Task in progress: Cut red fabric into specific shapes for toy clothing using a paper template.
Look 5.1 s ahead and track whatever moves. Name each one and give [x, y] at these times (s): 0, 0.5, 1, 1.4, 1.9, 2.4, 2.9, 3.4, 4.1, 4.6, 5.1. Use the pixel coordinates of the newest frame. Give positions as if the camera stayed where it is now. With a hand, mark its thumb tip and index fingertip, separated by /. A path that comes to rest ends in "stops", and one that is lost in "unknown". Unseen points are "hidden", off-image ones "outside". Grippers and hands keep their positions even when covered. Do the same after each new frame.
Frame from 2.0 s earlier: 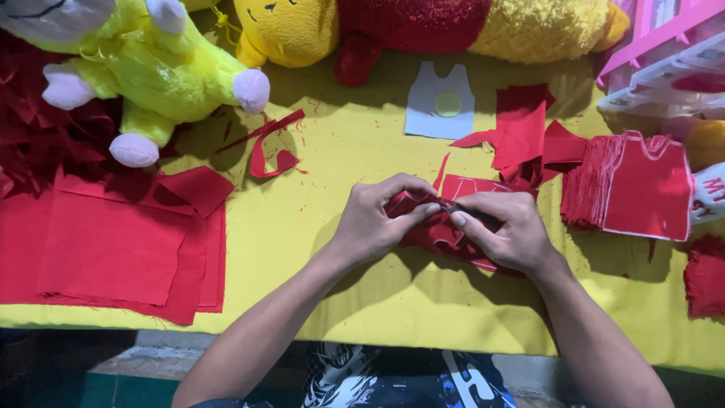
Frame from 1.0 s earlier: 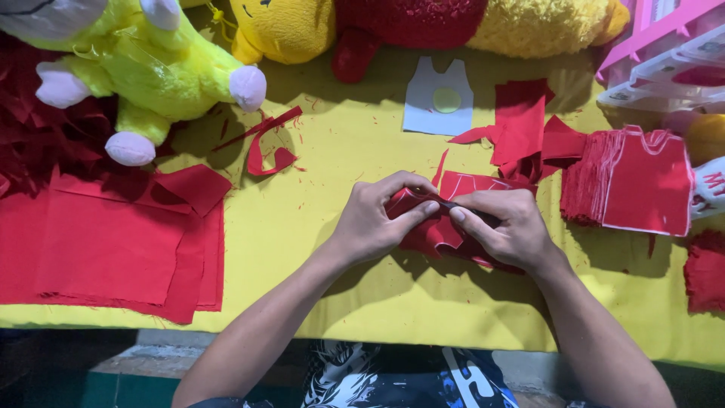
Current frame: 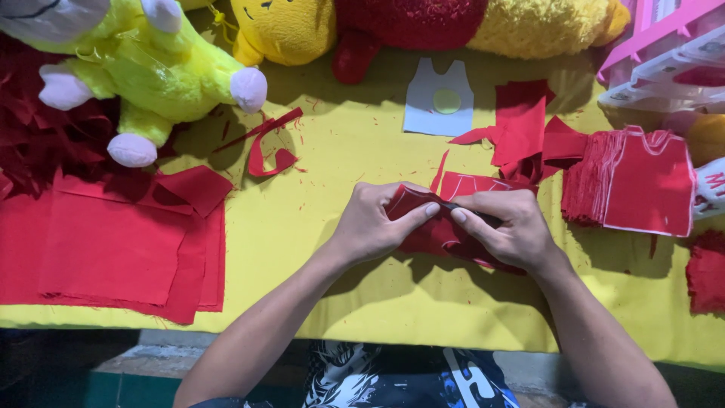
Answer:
left hand: [432, 209]/[436, 200] [432, 210]/[436, 202] [432, 212]/[436, 204] [432, 213]/[436, 209] [431, 210]/[434, 208] [433, 211]/[436, 211] stops

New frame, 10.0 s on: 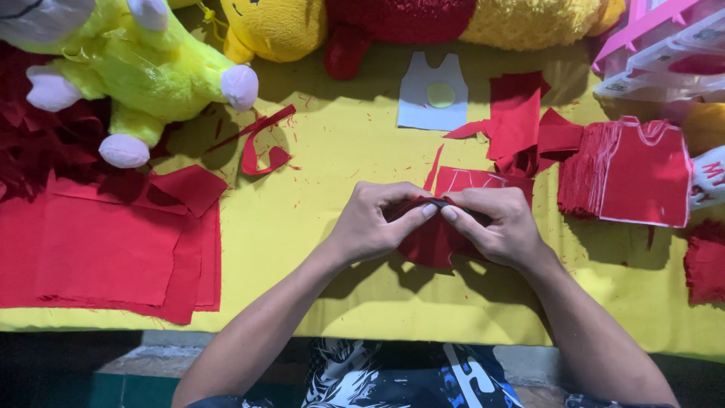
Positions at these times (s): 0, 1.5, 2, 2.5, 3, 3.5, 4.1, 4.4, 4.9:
black thread snips: [464, 210] [465, 210] [465, 211] [465, 211] [465, 210] [466, 211] [474, 203] [492, 187] [526, 158]
right hand: [447, 208]/[434, 205] [448, 206]/[435, 200] [447, 206]/[432, 198] [446, 208]/[434, 201] [445, 207]/[433, 198] [447, 207]/[433, 200] [454, 197]/[442, 185] [484, 171]/[498, 120] [507, 159]/[497, 134]

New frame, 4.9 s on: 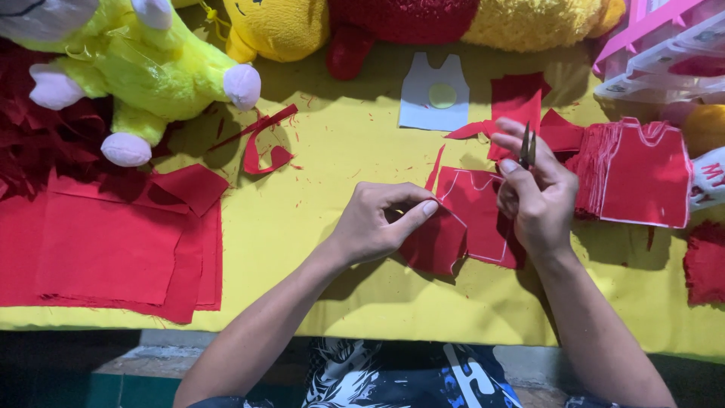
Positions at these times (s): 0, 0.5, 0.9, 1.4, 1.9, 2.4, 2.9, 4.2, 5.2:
red fabric vest piece: [433, 238] [434, 239] [434, 240] [434, 219] [429, 214] [438, 195] [431, 217] [413, 219] [416, 218]
black thread snips: [527, 159] [531, 153] [529, 160] [497, 191] [488, 192] [501, 186] [485, 196] [478, 211] [479, 211]
thin red fabric strip: [478, 147] [476, 135] [474, 125] stops
left hand: [429, 204]/[439, 205] [432, 205]/[441, 205] [434, 206]/[444, 207] [438, 209]/[433, 173] [438, 204]/[434, 171] [441, 203]/[443, 166] [425, 211]/[439, 205] [436, 209]/[433, 201] [436, 207]/[435, 197]
right hand: [508, 159]/[498, 135] [516, 146]/[515, 110] [516, 154]/[497, 129] [456, 190]/[455, 175] [447, 199]/[448, 164] [466, 184]/[473, 173] [454, 203]/[456, 193] [466, 219]/[452, 204] [470, 211]/[453, 204]

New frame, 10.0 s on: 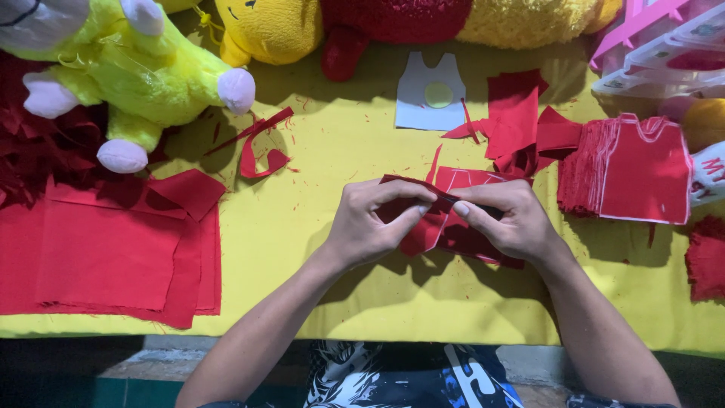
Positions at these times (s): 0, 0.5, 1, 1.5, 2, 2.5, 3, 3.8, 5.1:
red fabric vest piece: [416, 216] [418, 217] [423, 219] [423, 220] [423, 221] [425, 224] [427, 225] [428, 227] [421, 225]
left hand: [427, 205]/[436, 199] [424, 207]/[435, 203] [422, 212]/[438, 208] [419, 213]/[437, 208] [419, 214]/[437, 210] [420, 216]/[438, 211] [421, 218]/[440, 213] [424, 218]/[441, 216] [425, 207]/[421, 162]
right hand: [461, 205]/[448, 199] [464, 205]/[450, 196] [460, 207]/[448, 197] [461, 207]/[446, 199] [460, 208]/[446, 200] [457, 207]/[443, 203] [454, 207]/[444, 212] stops

